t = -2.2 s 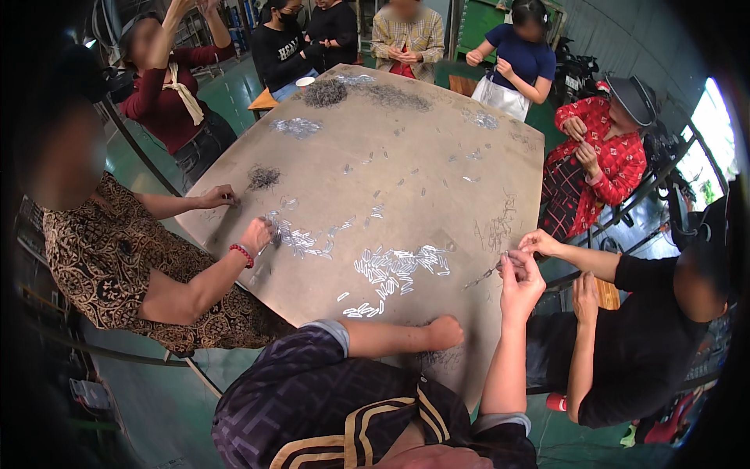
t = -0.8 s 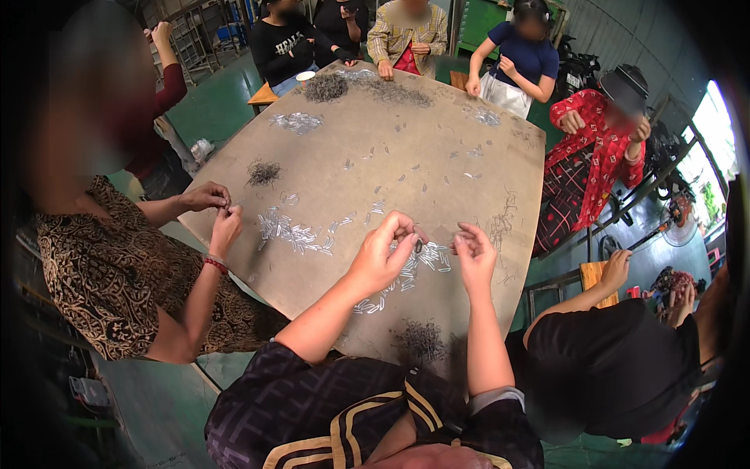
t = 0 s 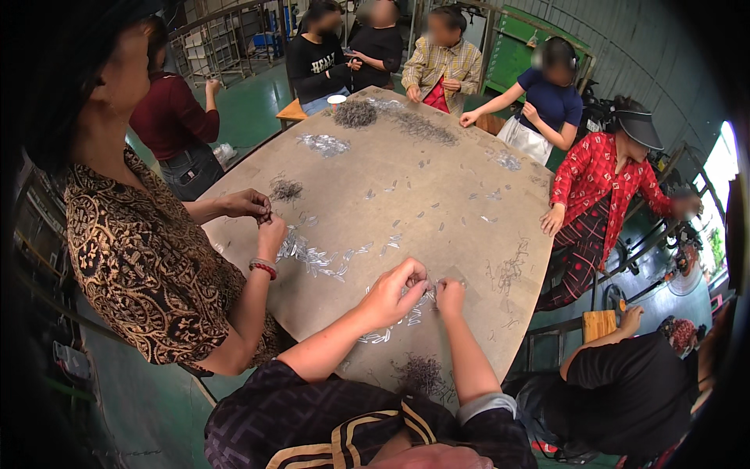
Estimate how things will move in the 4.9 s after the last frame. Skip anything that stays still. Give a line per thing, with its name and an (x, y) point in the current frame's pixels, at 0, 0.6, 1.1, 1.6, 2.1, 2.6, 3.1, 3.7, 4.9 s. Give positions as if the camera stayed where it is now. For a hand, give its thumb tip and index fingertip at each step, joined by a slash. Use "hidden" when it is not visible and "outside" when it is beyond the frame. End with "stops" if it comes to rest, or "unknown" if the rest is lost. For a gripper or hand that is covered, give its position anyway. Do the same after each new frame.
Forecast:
chain of metal clips and wire hooks: (427, 293) (441, 276) (477, 278) (498, 302) (479, 304) (450, 288) (448, 274) (450, 258) (446, 321)
left hand: (422, 284)/(420, 279) (432, 283)/(430, 277) (416, 330)/(415, 330) (417, 362)/(418, 361) (427, 355)/(428, 354) (447, 275)/(444, 271) (441, 259)/(437, 259) (448, 244)/(445, 242) (454, 288)/(452, 285)
right hand: (438, 283)/(440, 283) (448, 268)/(449, 267) (495, 265)/(497, 263) (520, 282)/(521, 277) (496, 291)/(497, 289) (459, 289)/(461, 281) (453, 276)/(464, 259) (452, 261)/(462, 246) (456, 319)/(459, 319)

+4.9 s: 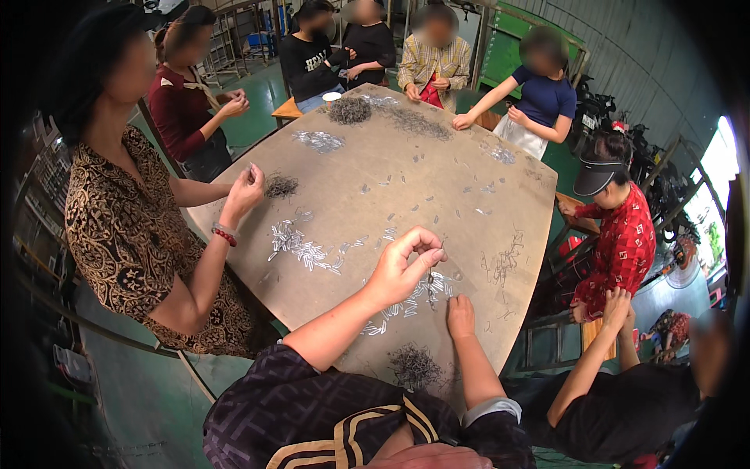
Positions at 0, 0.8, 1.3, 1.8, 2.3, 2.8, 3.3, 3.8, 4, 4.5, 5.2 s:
chain of metal clips and wire hooks: (431, 287) (464, 260) (472, 268) (480, 271) (480, 267) (461, 265) (440, 275) (418, 276) (429, 256) (421, 268) (446, 288)
left hand: (438, 254)/(436, 252) (459, 263)/(457, 260) (463, 268)/(459, 266) (441, 344)/(441, 341) (449, 379)/(446, 376) (439, 326)/(443, 322) (444, 254)/(440, 254) (421, 259)/(422, 254) (420, 255)/(420, 251) (416, 264)/(415, 260) (436, 297)/(437, 284)
right hand: (450, 305)/(452, 305) (474, 243)/(471, 244) (481, 249)/(479, 250) (498, 246)/(499, 245) (501, 249)/(503, 247) (476, 246)/(477, 240) (457, 265)/(459, 258) (440, 285)/(442, 283) (438, 303)/(440, 299) (435, 264)/(434, 264) (464, 273)/(468, 271)

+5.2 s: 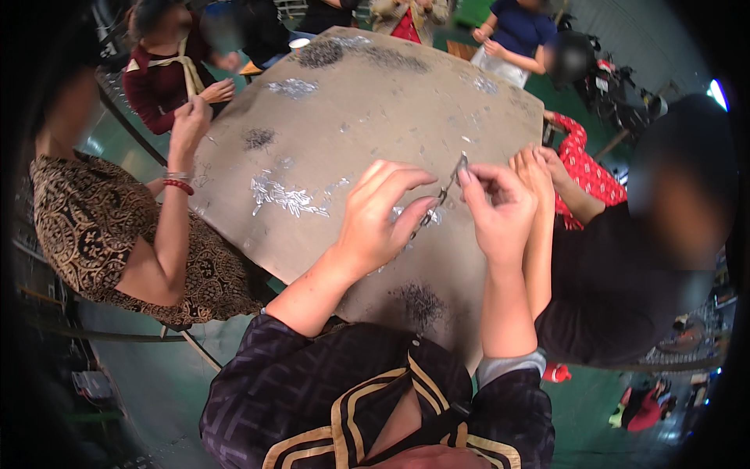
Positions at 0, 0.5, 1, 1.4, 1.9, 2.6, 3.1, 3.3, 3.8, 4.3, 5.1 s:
chain of metal clips and wire hooks: (442, 196) (462, 175) (451, 157) (437, 148) (425, 148) (287, 259) (298, 344) (335, 346) (389, 348) (417, 360) hidden
left hand: (433, 206)/(432, 187) (423, 285)/(421, 283) (446, 236)/(450, 231) (436, 116)/(431, 112) (428, 102)/(427, 98) (271, 224)/(265, 221) (292, 339)/(290, 337) (329, 344)/(326, 341) (385, 349)/(382, 345) (410, 363)/(408, 358) (444, 310)/(442, 308)
right hand: (461, 176)/(465, 174) (476, 154)/(479, 150) (466, 139)/(469, 137) (453, 132)/(455, 124) (444, 130)/(446, 119) (379, 251)/(378, 241) (373, 255)/(376, 252) (381, 256)/(381, 251) (401, 317)/(400, 317) (421, 356)/(419, 354) (441, 378)/(443, 374)

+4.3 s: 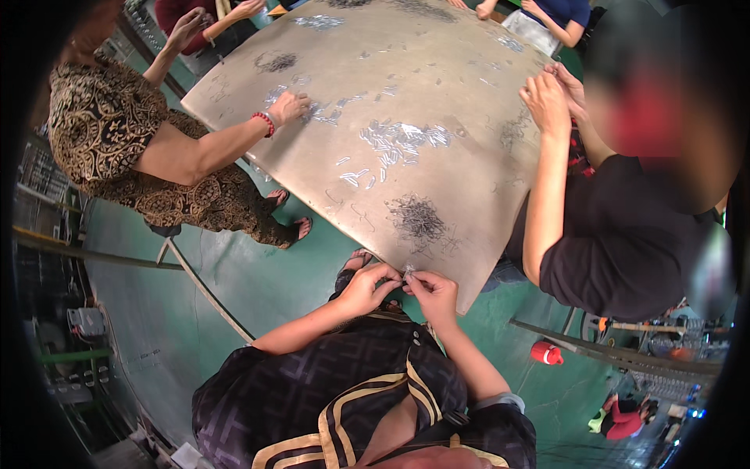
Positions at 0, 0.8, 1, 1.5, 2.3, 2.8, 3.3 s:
chain of metal clips and wire hooks: (404, 283) hidden hidden hidden (430, 297) (419, 290) hidden
left hand: (397, 284)/(395, 278) (441, 243)/(438, 241) (442, 236)/(437, 235) (425, 243)/(427, 243) (430, 288)/(428, 284) (409, 294)/(413, 288) (397, 295)/(404, 288)
right hand: (409, 278)/(408, 277) (426, 307)/(429, 303) (428, 309)/(431, 304) (431, 301)/(435, 297) (430, 299)/(432, 295) (430, 273)/(434, 271) (383, 183)/(389, 176)

